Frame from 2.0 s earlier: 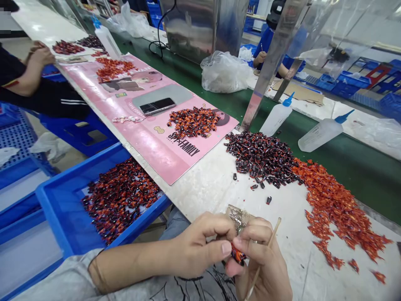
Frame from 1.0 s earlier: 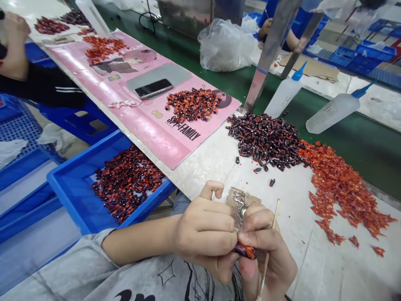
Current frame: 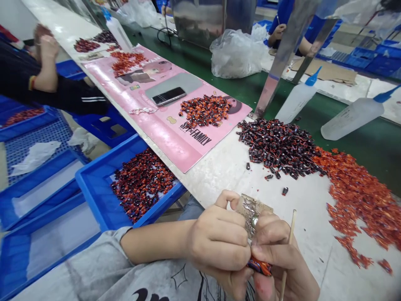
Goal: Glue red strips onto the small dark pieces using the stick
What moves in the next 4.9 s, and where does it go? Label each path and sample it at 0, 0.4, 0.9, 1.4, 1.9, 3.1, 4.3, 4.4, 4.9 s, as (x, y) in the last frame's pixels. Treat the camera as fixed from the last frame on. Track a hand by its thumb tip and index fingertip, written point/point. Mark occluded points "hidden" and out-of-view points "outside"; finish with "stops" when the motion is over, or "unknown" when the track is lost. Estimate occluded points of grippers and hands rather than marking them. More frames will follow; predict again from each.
wooden glue stick with purple tip: (288, 255) (267, 232) (233, 237) (266, 233) (319, 252) (289, 263) (279, 287) (274, 288) (266, 296)
small dark plastic piece: (257, 266) (241, 252) (214, 242) (209, 169) (189, 132) hidden hidden hidden hidden
small dark plastic piece: hidden hidden hidden hidden hidden (234, 212) (233, 242) (232, 242) (226, 249)
left hand: (267, 267)/(237, 265) (248, 250)/(220, 251) (214, 244)/(205, 237) (204, 174)/(205, 173) (188, 136)/(189, 131) (236, 221)/(238, 212) (238, 243)/(236, 234) (236, 243)/(234, 234) (234, 255)/(232, 244)
right hand: (265, 279)/(251, 260) (236, 252)/(231, 245) (207, 254)/(209, 238) (246, 226)/(248, 203) (300, 227)/(297, 221) (271, 234)/(270, 244) (262, 262)/(259, 273) (255, 262)/(251, 270) (240, 265)/(241, 280)

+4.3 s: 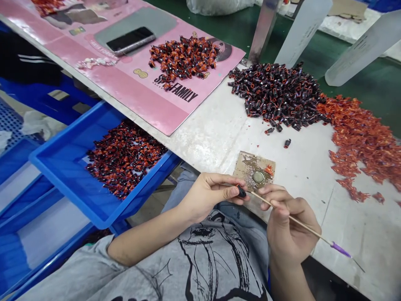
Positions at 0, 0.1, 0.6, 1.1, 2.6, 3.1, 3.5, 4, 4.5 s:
wooden glue stick with purple tip: (302, 226) (296, 228) (287, 236) (299, 205) (285, 238) (289, 242) (301, 230) (300, 201) (307, 228)
small dark plastic piece: (241, 192) (240, 192) (233, 200) (241, 207) (231, 202) (230, 204) (230, 202) (227, 193) (231, 195)
left hand: (248, 191)/(243, 185) (245, 191)/(241, 185) (245, 203)/(240, 195) (249, 207)/(246, 200) (237, 201)/(241, 194) (236, 203)/(240, 195) (237, 202)/(241, 195) (233, 191)/(235, 186) (236, 194)/(238, 190)
right hand: (278, 205)/(275, 217) (269, 207)/(266, 216) (251, 213)/(255, 227) (272, 200)/(263, 212) (254, 219)/(248, 214) (256, 220)/(250, 214) (270, 206)/(266, 203) (273, 182)/(269, 185) (275, 205)/(269, 206)

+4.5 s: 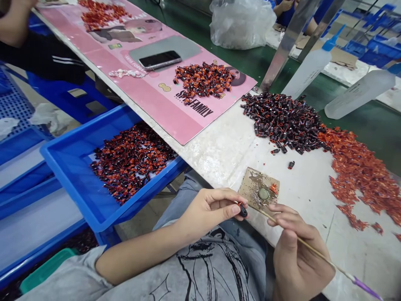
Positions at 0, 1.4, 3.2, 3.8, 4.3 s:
wooden glue stick with purple tip: (313, 249) (319, 280) (256, 201) (258, 238) (256, 241)
small dark plastic piece: (243, 211) (236, 225) (204, 204) (229, 211) (238, 211)
left hand: (249, 210)/(249, 206) (238, 224)/(242, 220) (196, 209)/(218, 198) (221, 212)/(231, 207) (233, 213)/(244, 206)
right hand: (282, 225)/(277, 224) (284, 246)/(274, 238) (229, 193)/(237, 186) (232, 214)/(242, 203) (235, 212)/(239, 209)

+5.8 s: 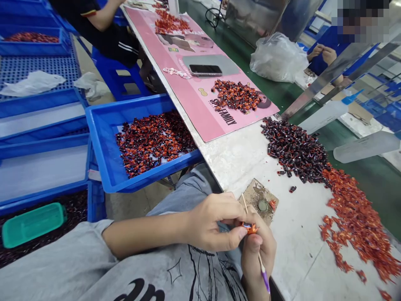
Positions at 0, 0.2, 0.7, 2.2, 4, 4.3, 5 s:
wooden glue stick with purple tip: (256, 245) (254, 248) (250, 239) (289, 200) hidden hidden (293, 223)
small dark plastic piece: (246, 227) (243, 229) (240, 229) (231, 116) hidden hidden hidden
small dark plastic piece: hidden hidden hidden hidden (219, 178) (224, 184) (228, 200)
left hand: (245, 228)/(237, 235) (238, 232)/(236, 238) (234, 232)/(226, 238) (230, 118)/(228, 120) (224, 185)/(223, 178) (232, 195)/(227, 185) (236, 210)/(228, 203)
right hand: (255, 239)/(232, 224) (251, 238)/(227, 233) (245, 234)/(231, 237) (280, 181)/(271, 188) unknown

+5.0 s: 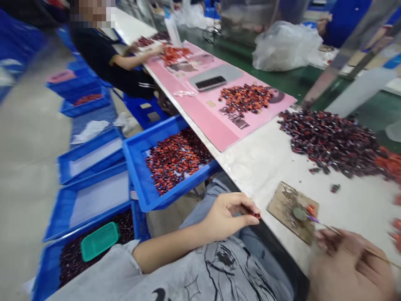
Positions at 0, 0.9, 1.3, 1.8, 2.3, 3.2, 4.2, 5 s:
wooden glue stick with purple tip: (351, 241) (364, 260) (356, 285) (336, 280) (335, 283) (342, 294) outside (314, 279)
small dark plastic piece: (256, 216) (259, 228) (262, 236) (261, 235) (260, 237) (264, 240) (262, 247) (256, 235)
left hand: (268, 228)/(257, 218) (265, 233)/(255, 231) (270, 242)/(258, 242) (270, 240)/(257, 240) (270, 243)/(258, 241) (274, 248)/(262, 244) (274, 258)/(261, 250) (269, 245)/(273, 206)
right hand: (353, 235)/(343, 240) (347, 237)/(337, 238) (345, 273)/(329, 265) (308, 263)/(297, 259) (305, 265)/(295, 258) (307, 269)/(294, 262) (312, 284)/(298, 277) unknown

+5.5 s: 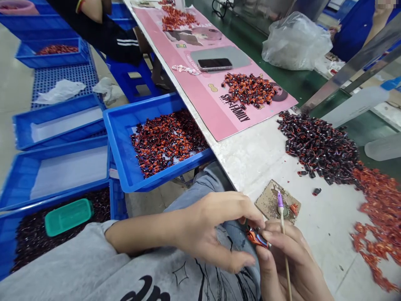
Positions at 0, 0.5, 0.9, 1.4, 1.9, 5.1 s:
wooden glue stick with purple tip: (286, 255) (284, 254) (290, 246) (285, 247) (281, 246) hidden
small dark plastic piece: (258, 239) (258, 242) (258, 236) (254, 231) (257, 228) hidden
left hand: (262, 265)/(267, 236) (258, 255)/(251, 242) (254, 243)/(260, 237) (253, 231)/(263, 238) (254, 226)/(262, 236) (293, 151)/(297, 147)
right hand: (259, 239)/(261, 237) (254, 254)/(262, 232) (261, 242)/(268, 229) (261, 234)/(261, 227) (258, 232)/(258, 223) unknown

